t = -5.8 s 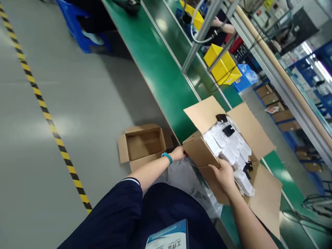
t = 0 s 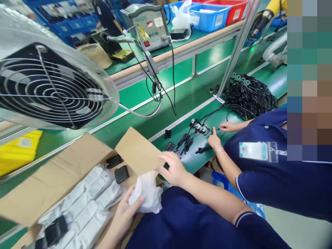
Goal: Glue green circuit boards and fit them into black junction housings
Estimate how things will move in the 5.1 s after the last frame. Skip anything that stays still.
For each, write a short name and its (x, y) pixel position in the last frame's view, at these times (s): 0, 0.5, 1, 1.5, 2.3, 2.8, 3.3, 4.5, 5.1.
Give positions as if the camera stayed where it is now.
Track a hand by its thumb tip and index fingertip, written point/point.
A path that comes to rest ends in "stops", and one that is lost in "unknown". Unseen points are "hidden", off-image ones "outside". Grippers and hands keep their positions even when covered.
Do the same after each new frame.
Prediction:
white translucent wrapping bag: (146, 193) (143, 195) (139, 197) (163, 185) (171, 178) (172, 177) (167, 177) (172, 179) (170, 171)

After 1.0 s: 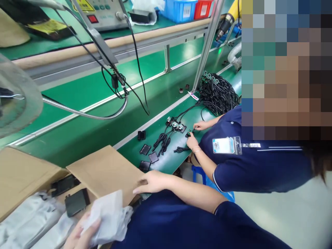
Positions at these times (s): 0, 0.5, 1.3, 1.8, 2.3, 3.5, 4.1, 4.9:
white translucent wrapping bag: (108, 218) (139, 196) (148, 186) (148, 184) (142, 186) (149, 187) (145, 179) (147, 190)
left hand: (102, 214)/(104, 205) (139, 190)/(136, 186) (142, 182)/(142, 182) (139, 177)/(141, 180) (130, 176)/(138, 178) (138, 180)/(136, 177) (150, 211)/(146, 189) (137, 186)/(145, 179)
right hand: (131, 197)/(135, 188) (143, 198)/(138, 192) (152, 177)/(153, 184) (154, 174)/(156, 182) (148, 189)/(142, 200) (154, 176)/(155, 173) (151, 176)/(154, 170) (152, 176)/(150, 176)

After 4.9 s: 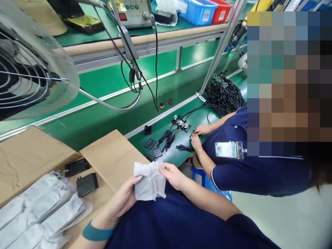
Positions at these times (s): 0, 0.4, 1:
white translucent wrapping bag: (149, 181) (145, 185) (145, 191)
left hand: (144, 174)/(151, 169) (134, 175)/(139, 166) (138, 181)/(145, 170)
right hand: (158, 167)/(155, 167) (153, 173)/(157, 170) (143, 189)/(146, 176)

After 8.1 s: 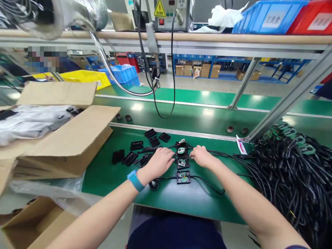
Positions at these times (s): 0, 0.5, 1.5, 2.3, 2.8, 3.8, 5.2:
left hand: (173, 159)/(175, 157) (177, 156)/(175, 156) (182, 161)/(178, 165) (181, 162)/(178, 157) (181, 163)/(178, 158) (181, 163)/(178, 158) (178, 159)/(175, 164)
right hand: (193, 156)/(192, 159) (195, 162)/(193, 165) (192, 163)/(190, 167) (190, 161)/(190, 164) (190, 163)/(190, 167) (186, 160)/(191, 162) (181, 162)/(188, 159)

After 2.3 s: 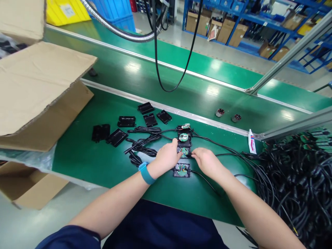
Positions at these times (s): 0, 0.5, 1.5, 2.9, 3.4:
left hand: (181, 153)/(178, 146) (180, 154)/(178, 147) (181, 153)/(178, 147) (180, 152)/(174, 156) (178, 151)/(173, 157)
right hand: (192, 155)/(191, 157) (192, 157)/(191, 162) (187, 152)/(193, 154) (182, 152)/(188, 150) (182, 152)/(189, 150)

